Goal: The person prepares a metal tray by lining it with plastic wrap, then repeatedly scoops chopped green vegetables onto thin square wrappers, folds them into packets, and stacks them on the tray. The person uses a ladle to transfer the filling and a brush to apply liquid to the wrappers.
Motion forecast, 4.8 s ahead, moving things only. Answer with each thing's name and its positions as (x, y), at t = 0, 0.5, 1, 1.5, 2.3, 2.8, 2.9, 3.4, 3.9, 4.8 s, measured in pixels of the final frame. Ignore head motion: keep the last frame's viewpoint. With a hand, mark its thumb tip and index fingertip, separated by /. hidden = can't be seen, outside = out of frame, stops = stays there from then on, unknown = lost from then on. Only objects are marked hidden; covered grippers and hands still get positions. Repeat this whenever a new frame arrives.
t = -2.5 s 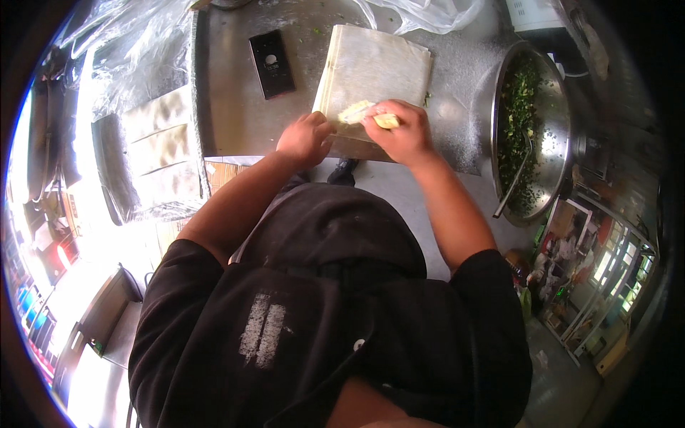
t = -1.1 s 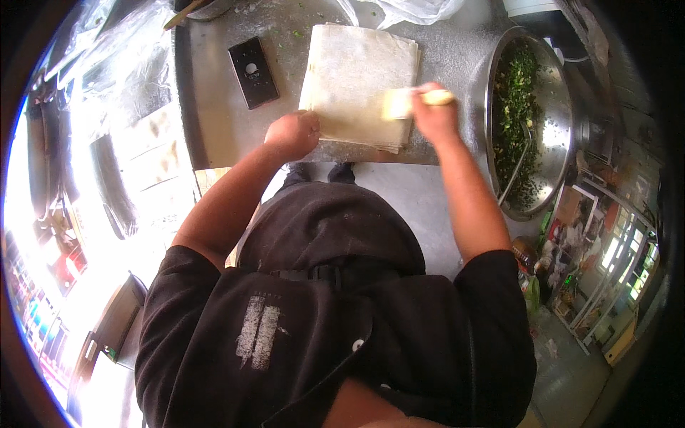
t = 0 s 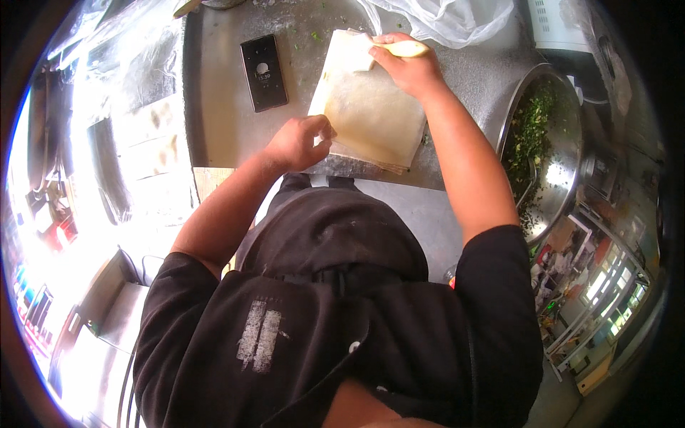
wooden-handled pastry brush: (383, 50) (455, 84) (449, 113) (432, 111) (453, 141) stops
thin square wrapper: (371, 100) (371, 100) (371, 100) (371, 100) (387, 86) (432, 112) (411, 108) (369, 99) (374, 101) (374, 101)
metal ladle: (529, 186) (529, 186) (529, 186) (529, 186) (529, 186) (529, 186) (529, 186) (529, 186) (522, 194) (538, 150)
left hand: (323, 141)/(323, 137) (318, 140)/(321, 133) (309, 144)/(311, 138) (310, 143)/(316, 134) (350, 46)/(348, 38) (357, 26)/(363, 25) (366, 11)/(372, 10) (332, 63)/(321, 47) (332, 105)/(324, 82) (299, 117)/(288, 116)
right hand: (380, 50)/(383, 46) (450, 72)/(454, 73) (444, 111)/(450, 103) (426, 117)/(429, 104) (435, 102)/(431, 97) (516, 123)/(515, 107) (498, 83)/(495, 70) (420, 99)/(436, 89) (500, 213)/(516, 205) (533, 154)/(536, 147)

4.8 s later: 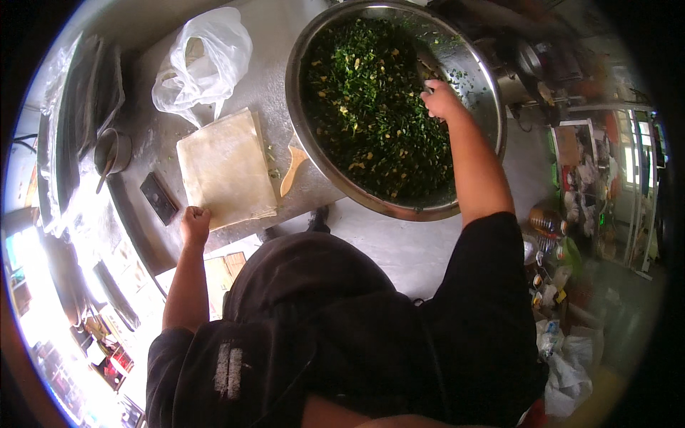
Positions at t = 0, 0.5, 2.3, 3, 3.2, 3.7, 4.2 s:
metal ladle: (427, 86) (442, 108) (402, 135) (272, 173) (252, 185) (251, 169) (271, 168)
scoop of chopped green vegetables: hidden hidden (366, 93) (245, 141) (231, 157) (235, 160) (245, 166)
left hand: (207, 211)/(202, 214) (205, 211)/(200, 215) (213, 216)/(209, 213) (227, 195)/(198, 171) (236, 182)/(197, 158) (229, 178)/(198, 159) (230, 184)/(203, 161)
right hand: (422, 95)/(426, 86) (451, 135)/(453, 124) (422, 159)/(416, 147) (300, 196)/(294, 180) (271, 206)/(269, 190) (281, 198)/(268, 176) (303, 208)/(292, 189)

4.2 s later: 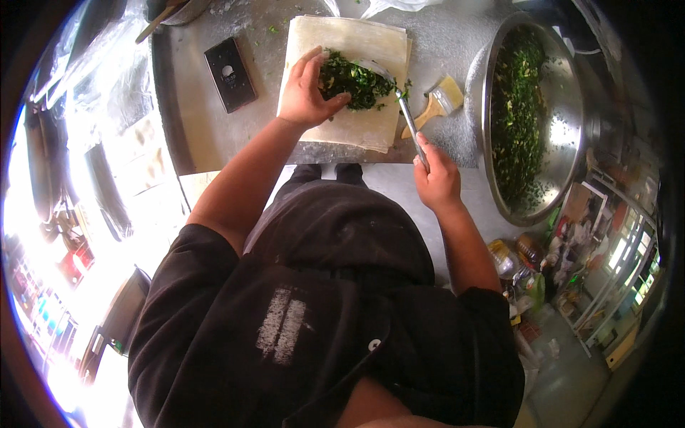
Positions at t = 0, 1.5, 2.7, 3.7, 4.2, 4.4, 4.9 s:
metal ladle: (402, 104) (404, 83) (397, 111) (534, 150) (527, 170) stops
left hand: (344, 96)/(325, 54) (335, 94)/(299, 57) (312, 115)/(302, 87) (250, 101)/(234, 87) (248, 57)/(207, 51) (247, 57)/(212, 50) (232, 112)/(216, 96)
right hand: (421, 160)/(421, 137) (419, 142)/(418, 113) (426, 169)/(422, 141) (511, 175)/(526, 165) (480, 152)/(495, 139) stops

